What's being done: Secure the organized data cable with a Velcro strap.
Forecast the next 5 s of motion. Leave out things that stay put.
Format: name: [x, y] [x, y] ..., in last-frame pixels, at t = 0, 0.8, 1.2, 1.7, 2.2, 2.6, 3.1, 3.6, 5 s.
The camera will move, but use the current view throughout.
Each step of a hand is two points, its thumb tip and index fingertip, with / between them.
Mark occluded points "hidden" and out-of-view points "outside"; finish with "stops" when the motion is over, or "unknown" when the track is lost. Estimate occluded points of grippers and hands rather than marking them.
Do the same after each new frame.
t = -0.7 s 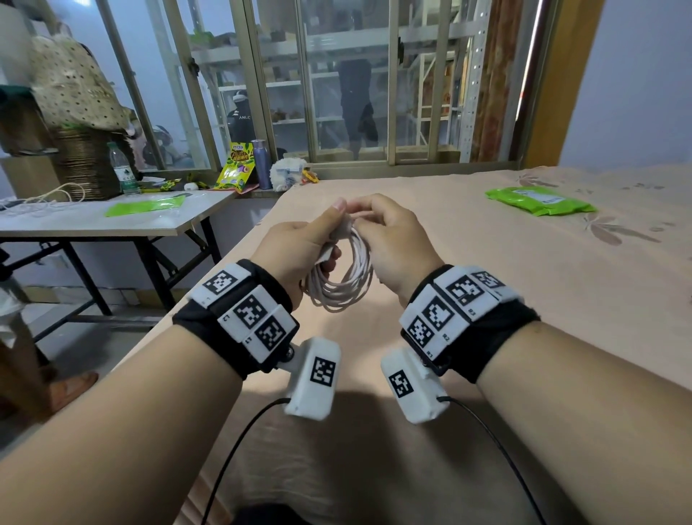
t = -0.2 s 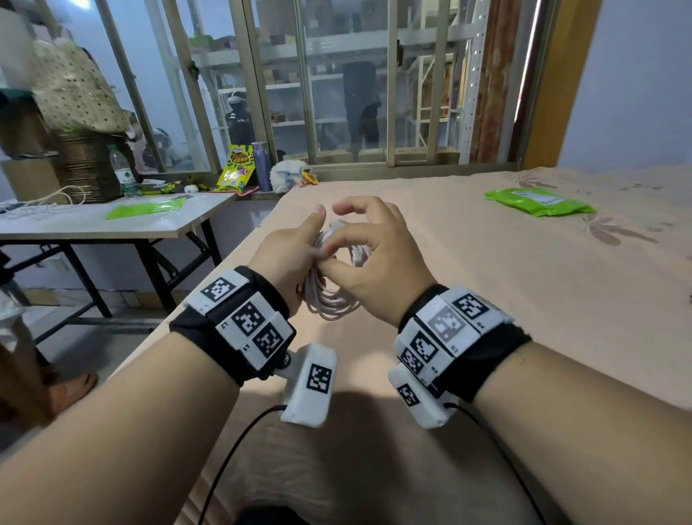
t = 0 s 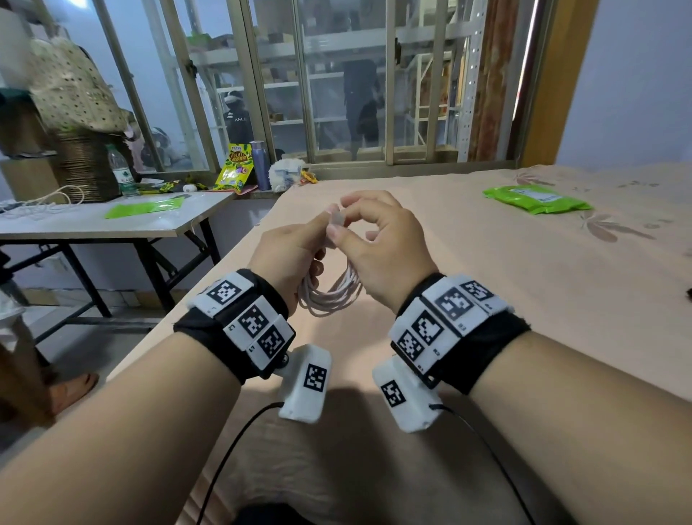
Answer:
coiled white data cable: [331, 273] [332, 256] [335, 260] [337, 256] [344, 256] [341, 259] [344, 254] [345, 249] [349, 245]
left hand: [337, 208]/[337, 241] [325, 192]/[332, 221] [334, 191]/[336, 225] [340, 182]/[333, 208] [345, 185]/[352, 206] [340, 185]/[337, 222] [336, 183]/[346, 214] [340, 195]/[342, 211] [333, 190]/[330, 203]
right hand: [329, 225]/[331, 227] [314, 191]/[318, 209] [335, 214]/[331, 199] [343, 183]/[337, 221] [353, 185]/[344, 220] [350, 191]/[344, 223] [337, 189]/[330, 196] [337, 184]/[334, 193] [341, 192]/[343, 210]

